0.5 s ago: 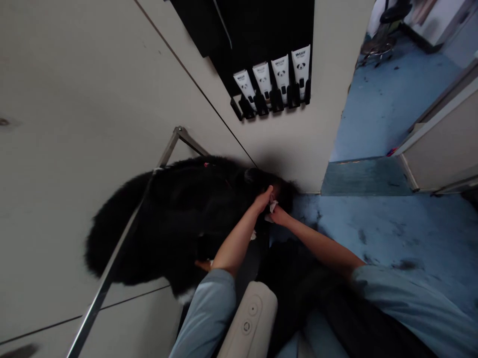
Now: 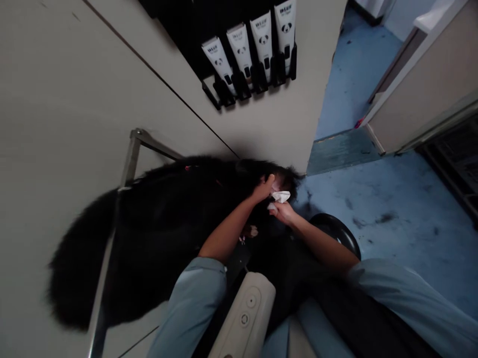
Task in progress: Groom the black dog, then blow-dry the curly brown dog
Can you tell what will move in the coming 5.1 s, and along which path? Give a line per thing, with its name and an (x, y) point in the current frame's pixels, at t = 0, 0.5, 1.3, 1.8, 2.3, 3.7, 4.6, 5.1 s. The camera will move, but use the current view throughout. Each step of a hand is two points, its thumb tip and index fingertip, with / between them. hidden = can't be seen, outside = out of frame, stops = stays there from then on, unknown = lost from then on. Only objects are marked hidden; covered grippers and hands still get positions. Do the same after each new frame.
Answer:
white wipe: (281, 197) (291, 206) (164, 247) (146, 205) (221, 214) (245, 272) (264, 259) (306, 238)
large black dog: (164, 234) (172, 218) (101, 320) (146, 295) (154, 291) (175, 260) (187, 260) (188, 257)
left hand: (272, 174)/(272, 178) (261, 152)/(258, 156) (20, 303)/(67, 268) (47, 261)/(80, 255) (188, 217)/(193, 220) (246, 259)/(235, 244) (257, 268)/(240, 247) (270, 246)/(270, 234)
right hand: (268, 202)/(271, 201) (288, 214)/(286, 209) (160, 255)/(161, 248) (150, 223)/(144, 220) (208, 238)/(205, 222) (251, 273)/(247, 260) (263, 262)/(260, 260) (303, 236)/(302, 235)

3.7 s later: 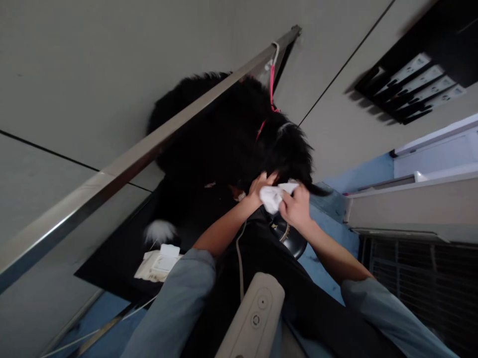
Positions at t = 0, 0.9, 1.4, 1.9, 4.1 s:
white wipe: (275, 196) (283, 203) (325, 211) (313, 216) (172, 257)
large black dog: (224, 139) (233, 149) (234, 148) (237, 157) (195, 186)
left hand: (280, 189)/(277, 174) (274, 204)/(272, 180) (291, 199)/(292, 193) (280, 198)/(279, 197) (118, 253)/(135, 256)
right hand: (285, 198)/(284, 189) (282, 203)/(278, 201) (329, 207)/(319, 209) (312, 216)/(308, 221) (177, 257)/(168, 254)

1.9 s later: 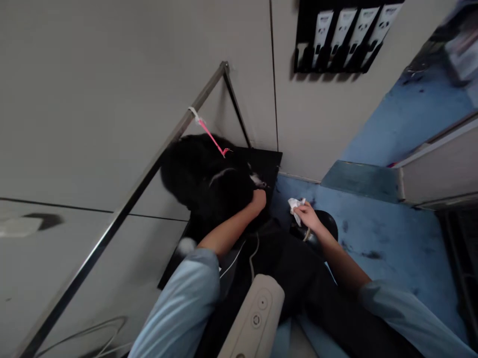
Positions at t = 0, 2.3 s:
white wipe: (297, 208) (179, 265)
large black dog: (209, 179) (177, 212)
left hand: (262, 200)/(262, 198) (143, 266)/(151, 266)
right hand: (292, 208)/(295, 214) (182, 265)/(177, 263)

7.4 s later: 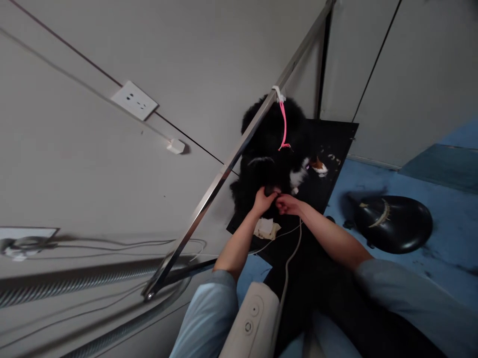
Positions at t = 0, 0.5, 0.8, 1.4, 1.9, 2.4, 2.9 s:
white wipe: hidden (286, 194) (285, 192) (297, 206) (276, 196) (287, 201) (283, 207)
left hand: (276, 194)/(272, 191) (283, 196)/(279, 191) (271, 192)/(268, 188) (266, 193)/(264, 187) (266, 191)/(264, 185) (281, 198)/(277, 190) (269, 198)/(266, 191)
right hand: (270, 201)/(273, 203) (279, 207)/(276, 200) (279, 205)/(272, 197) (295, 208)/(304, 217) (274, 196)/(269, 195) (287, 203)/(284, 207) (283, 211)/(277, 208)

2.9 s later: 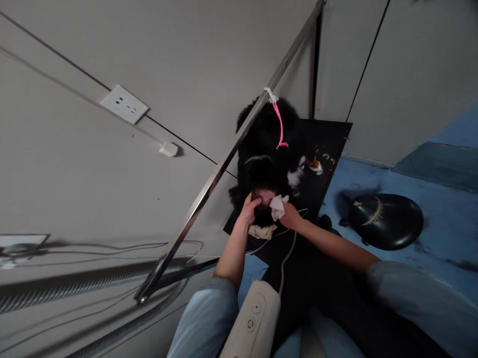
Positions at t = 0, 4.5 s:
large black dog: (269, 149) (278, 80)
left hand: (263, 199)/(260, 192) (299, 194)/(297, 197)
right hand: (278, 212)/(271, 209) (302, 153)/(302, 153)

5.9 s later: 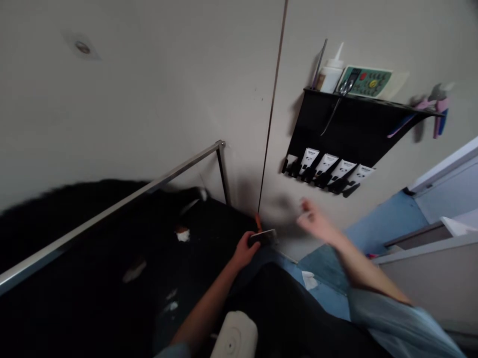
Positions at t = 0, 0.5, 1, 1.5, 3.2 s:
slicker brush with orange handle: (262, 236) (284, 180) (285, 182) hidden hidden
left hand: (257, 242)/(256, 236) (220, 241)/(223, 243) (180, 353)/(186, 352) unknown

